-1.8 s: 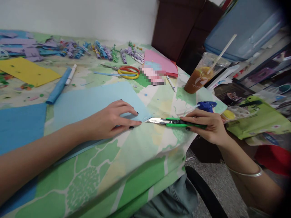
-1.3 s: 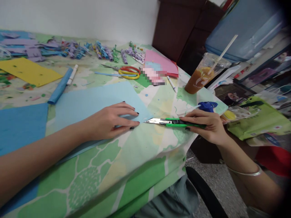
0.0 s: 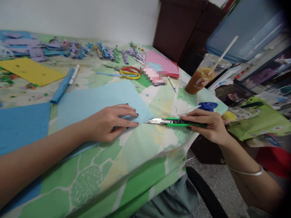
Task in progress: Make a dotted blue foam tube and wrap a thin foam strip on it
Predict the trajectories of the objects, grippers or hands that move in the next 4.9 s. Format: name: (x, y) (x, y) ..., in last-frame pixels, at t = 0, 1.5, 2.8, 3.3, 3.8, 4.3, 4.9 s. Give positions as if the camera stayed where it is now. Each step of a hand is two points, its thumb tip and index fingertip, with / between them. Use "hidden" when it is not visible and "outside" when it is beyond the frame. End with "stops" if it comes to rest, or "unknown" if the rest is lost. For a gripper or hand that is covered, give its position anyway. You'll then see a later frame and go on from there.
green utility knife: (175, 122) (172, 123) (170, 123) (170, 124) (170, 123) (170, 127) (170, 127)
left hand: (127, 125)/(141, 127) (127, 125)/(140, 128) (127, 125)/(138, 129) (125, 125)/(134, 131) (125, 125)/(134, 131) (126, 127)/(137, 130) (125, 127)/(138, 130)
right hand: (190, 125)/(181, 117) (188, 126)/(179, 118) (185, 127)/(177, 119) (185, 127)/(177, 119) (185, 127)/(176, 119) (188, 133)/(176, 124) (186, 132)/(175, 124)

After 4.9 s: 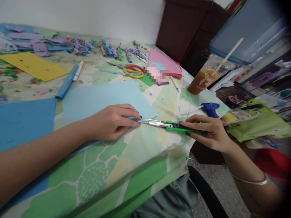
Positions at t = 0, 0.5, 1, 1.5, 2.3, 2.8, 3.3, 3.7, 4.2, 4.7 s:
left hand: (130, 125)/(143, 128) (146, 115)/(152, 113) (158, 113)/(158, 116) stops

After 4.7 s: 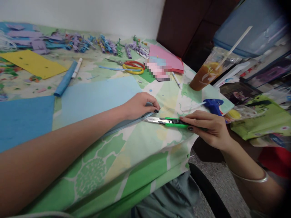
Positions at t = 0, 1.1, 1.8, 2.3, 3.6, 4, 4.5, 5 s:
left hand: (157, 109)/(158, 112) (157, 109)/(159, 112) (157, 109)/(159, 112) (146, 118)/(158, 102) (137, 120)/(157, 105) (138, 120)/(156, 105) unknown

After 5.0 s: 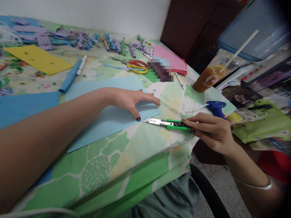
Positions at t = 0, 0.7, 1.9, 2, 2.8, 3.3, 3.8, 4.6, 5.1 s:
green utility knife: (174, 125) (174, 124) (173, 124) (173, 124) (171, 125) (173, 127) (173, 132) (172, 133) (171, 134)
right hand: (194, 129)/(184, 121) (193, 130)/(183, 121) (192, 129)/(181, 121) (193, 129)/(181, 121) (192, 130)/(180, 122) (193, 134)/(182, 124) (190, 143)/(181, 130) (189, 145)/(179, 135) (188, 146)/(179, 136)

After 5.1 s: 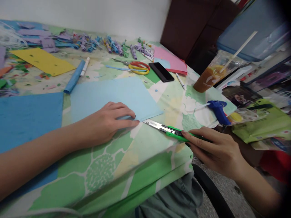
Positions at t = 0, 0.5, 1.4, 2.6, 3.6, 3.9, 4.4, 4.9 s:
green utility knife: (174, 133) (172, 132) (173, 131) (172, 129) (172, 124) (171, 120) stops
right hand: (191, 144)/(182, 135) (190, 143)/(181, 134) (191, 142)/(182, 133) (188, 139)/(179, 131) (190, 130)/(178, 125) (190, 122)/(174, 120) stops

